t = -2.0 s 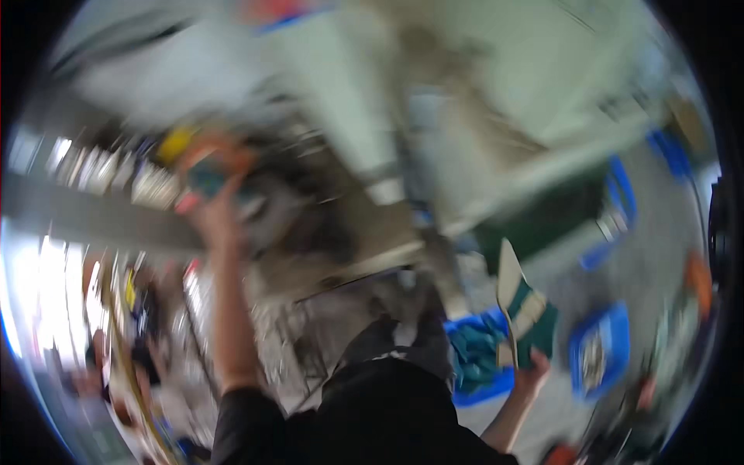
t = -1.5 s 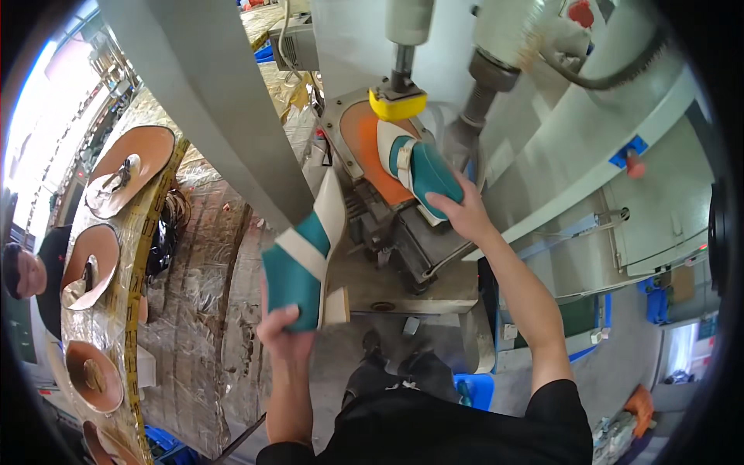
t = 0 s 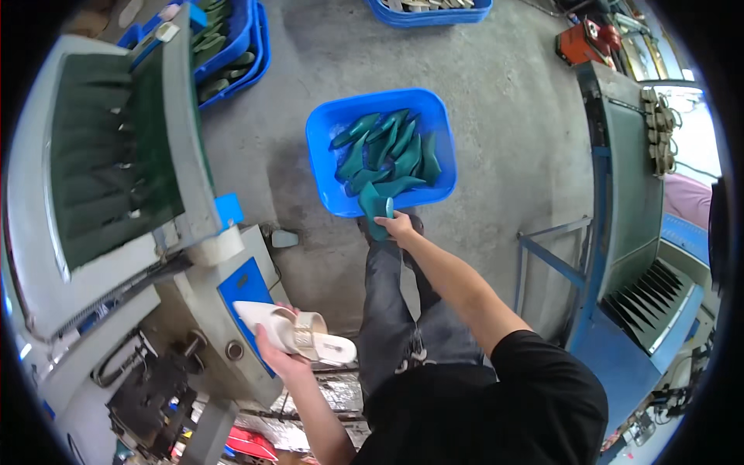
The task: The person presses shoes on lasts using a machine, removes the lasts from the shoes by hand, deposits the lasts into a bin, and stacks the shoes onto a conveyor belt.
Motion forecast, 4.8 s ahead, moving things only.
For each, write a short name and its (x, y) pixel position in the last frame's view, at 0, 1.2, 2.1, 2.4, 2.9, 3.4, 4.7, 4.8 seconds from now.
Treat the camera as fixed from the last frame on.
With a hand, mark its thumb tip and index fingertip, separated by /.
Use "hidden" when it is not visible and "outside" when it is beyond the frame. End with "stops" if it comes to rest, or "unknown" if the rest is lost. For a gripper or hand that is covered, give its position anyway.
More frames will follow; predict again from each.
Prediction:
cream pointed mule shoe: (293, 331) (667, 190) hidden hidden hidden hidden hidden hidden
cream pointed mule shoe: hidden hidden (134, 433) (134, 433) (132, 436) (158, 463) (197, 441) (212, 417)
teal shoe last: hidden hidden (127, 433) (127, 433) (127, 440) outside (211, 449) (235, 429)
cream pointed mule shoe: hidden hidden hidden (143, 189) (129, 203) (131, 418) (130, 463) (130, 463)
teal shoe last: hidden hidden hidden (132, 191) (132, 184) (117, 412) outside outside
left hand: (255, 327)/(272, 308) (442, 218)/(432, 203) (194, 425)/(181, 421) (142, 439)/(141, 442) (132, 426)/(138, 439) outside/(173, 464) (191, 438)/(190, 414) (198, 407)/(205, 384)
right hand: (376, 219)/(382, 216) (650, 186)/(649, 191) (146, 222)/(136, 219) (124, 196)/(123, 194) (129, 175)/(138, 163) (122, 414)/(112, 400) (241, 448)/(219, 424) (264, 430)/(241, 403)

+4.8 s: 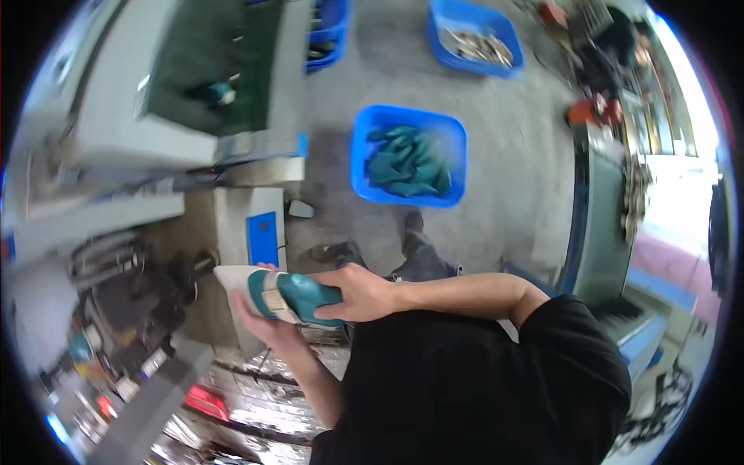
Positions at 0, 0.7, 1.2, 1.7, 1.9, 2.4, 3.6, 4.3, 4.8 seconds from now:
cream pointed mule shoe: (263, 292) (388, 204) (595, 202) (632, 234) stops
teal shoe last: (302, 296) (408, 170) hidden hidden hidden hidden hidden hidden hidden
cream pointed mule shoe: (88, 343) (88, 343) (88, 343) (88, 343) (88, 343) (88, 343) (104, 373) (113, 428) (183, 314)
teal shoe last: (80, 348) (80, 348) (80, 348) (80, 348) (80, 348) (80, 348) (109, 396) (116, 449) (209, 331)
cream pointed mule shoe: hidden (240, 92) (240, 92) (240, 92) (240, 92) (240, 92) (113, 300) (96, 325) (96, 325)
teal shoe last: hidden (226, 88) (226, 88) (226, 88) (226, 88) (226, 88) (112, 271) (88, 325) (88, 325)
left hand: (236, 287)/(257, 264) (373, 185)/(377, 188) (542, 164)/(530, 160) (508, 205)/(501, 195) (486, 214)/(475, 204) (371, 273)/(353, 264) (119, 374)/(117, 371) (162, 410)/(148, 417) (183, 308)/(190, 279)
right hand: (327, 309)/(309, 277) (401, 194)/(404, 195) (593, 216)/(589, 210) (631, 237)/(630, 237) (628, 230)/(627, 233) (397, 127)/(382, 119) (124, 266)/(114, 255) (138, 383)/(103, 362) (262, 317)/(236, 289)

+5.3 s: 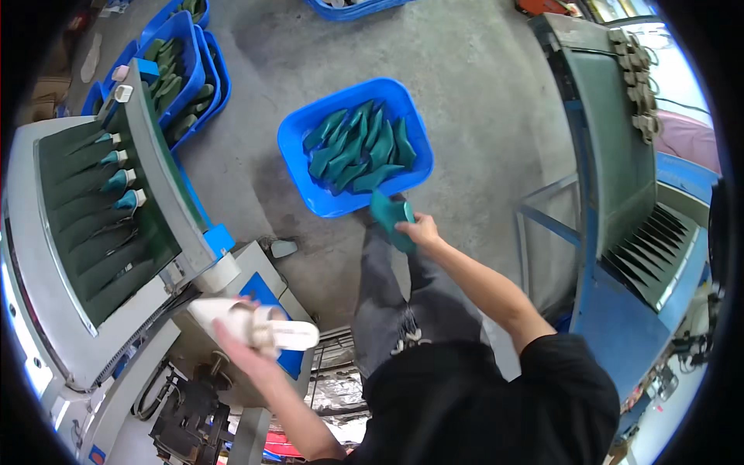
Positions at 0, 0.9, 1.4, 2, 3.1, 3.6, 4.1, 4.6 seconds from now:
cream pointed mule shoe: (256, 325) (598, 161) (643, 152) hidden hidden hidden hidden hidden
cream pointed mule shoe: (177, 453) (177, 453) (177, 453) (177, 453) (183, 450) outside outside outside
teal shoe last: (172, 460) (172, 460) (172, 460) (172, 460) (184, 454) outside outside outside
cream pointed mule shoe: (138, 198) (138, 198) (138, 198) (138, 198) (150, 197) (159, 321) (186, 453) (186, 452)
teal shoe last: (126, 201) (126, 201) (126, 201) (126, 201) (138, 193) (151, 312) (177, 453) (179, 457)
left hand: (217, 324)/(232, 303) (553, 100)/(561, 121) (553, 129)/(541, 123) (411, 293)/(397, 279) (180, 444)/(195, 458) (175, 449)/(181, 463) outside outside
right hand: (394, 231)/(396, 224) (586, 185)/(567, 158) (636, 153)/(637, 152) (452, 160)/(437, 149) (141, 192)/(134, 182) (149, 317)/(150, 287) (182, 450)/(169, 444) outside

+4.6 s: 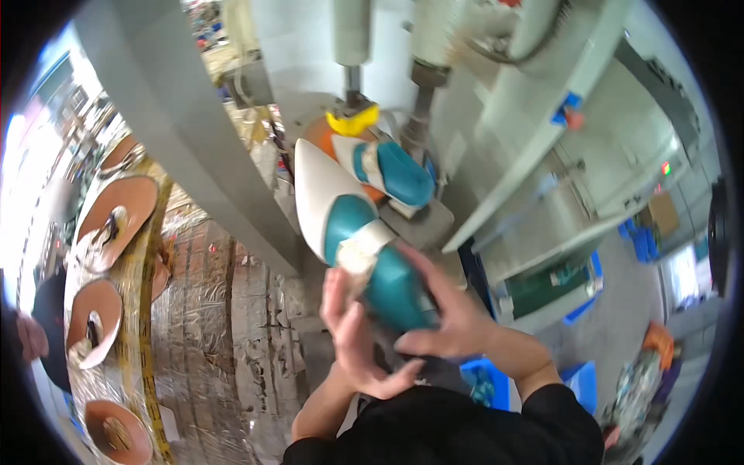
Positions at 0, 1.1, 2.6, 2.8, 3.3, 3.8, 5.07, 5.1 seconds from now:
cream pointed mule shoe: (335, 215) (499, 408) outside stops
teal shoe last: (378, 267) (484, 422) hidden hidden hidden hidden hidden hidden
cream pointed mule shoe: (363, 162) (363, 162) (363, 162) (363, 162) (363, 162) (362, 159) (309, 240) (307, 234)
teal shoe last: (399, 174) (399, 174) (399, 174) (399, 174) (399, 174) (359, 166) (299, 292) (301, 292)
cream pointed mule shoe: (560, 282) (560, 282) (560, 282) (560, 282) (560, 282) (549, 278) (363, 164) (367, 156)
teal shoe last: (566, 275) (566, 275) (566, 275) (566, 275) (566, 275) (557, 272) (394, 173) (396, 169)
left hand: (404, 349)/(323, 294) (466, 377)/(459, 383) outside/(470, 459) outside/(463, 464) (429, 388)/(430, 377) (372, 165)/(339, 152) (320, 330)/(282, 282) (328, 330)/(285, 283)
right hand: (410, 302)/(420, 227) (463, 424)/(461, 423) outside outside (556, 340)/(557, 331) (555, 274)/(561, 271) (409, 203)/(417, 166) (416, 212)/(427, 168)

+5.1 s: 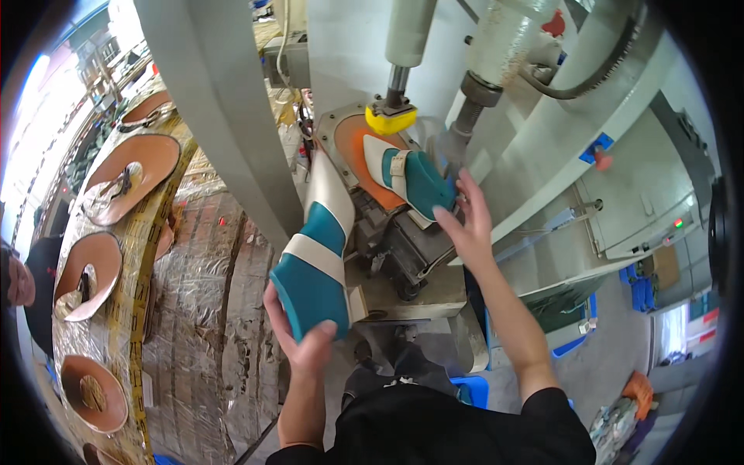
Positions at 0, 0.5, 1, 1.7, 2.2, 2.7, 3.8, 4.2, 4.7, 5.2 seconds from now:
cream pointed mule shoe: (327, 227) (448, 347) (470, 414) outside hidden hidden hidden hidden hidden hidden
teal shoe last: (310, 282) (464, 380) outside hidden hidden hidden hidden hidden hidden hidden
cream pointed mule shoe: (389, 169) (389, 169) (389, 169) (389, 169) (389, 169) (389, 169) (389, 169) (385, 155) (417, 164) (333, 222)
teal shoe last: (422, 183) (422, 183) (422, 183) (422, 183) (422, 183) (422, 183) (422, 183) (384, 166) (420, 175) (313, 260)
cream pointed mule shoe: (564, 305) (564, 305) (564, 305) hidden hidden hidden (566, 309) (558, 310) (538, 354) (389, 170)
teal shoe last: (571, 299) (571, 299) (571, 299) hidden hidden hidden (571, 303) (564, 310) (549, 368) (421, 188)
left hand: (332, 325)/(296, 271) (431, 324)/(444, 319) (486, 397)/(480, 396) (500, 461)/outside outside outside (395, 263)/(384, 229) (368, 161)/(350, 147) (428, 178)/(404, 160) (312, 288)/(297, 240)
right hand: (436, 223)/(453, 182) (443, 393)/(461, 369) outside outside unknown

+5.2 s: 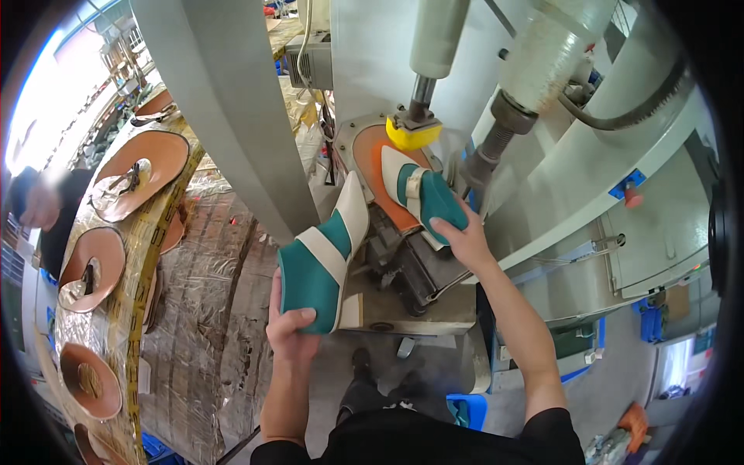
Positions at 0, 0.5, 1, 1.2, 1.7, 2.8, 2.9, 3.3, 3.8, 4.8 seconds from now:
cream pointed mule shoe: (337, 238) (330, 232) (432, 367) (471, 414) (462, 439) hidden hidden hidden hidden hidden
teal shoe last: (312, 279) (306, 280) (440, 410) (461, 450) outside hidden hidden hidden hidden hidden
teal shoe last: (436, 203) (446, 198) (446, 198) (446, 198) (446, 198) (446, 198) (446, 198) (446, 198) (446, 198) (406, 187)
left hand: (309, 307)/(299, 254) (314, 334)/(289, 269) (433, 364)/(450, 348) (485, 411)/(486, 414) (484, 433)/(478, 432) outside outside outside outside (392, 178)/(373, 159)
right hand: (436, 217)/(444, 187) (449, 242)/(476, 199) (431, 433)/(458, 406) outside/(466, 456) outside unknown

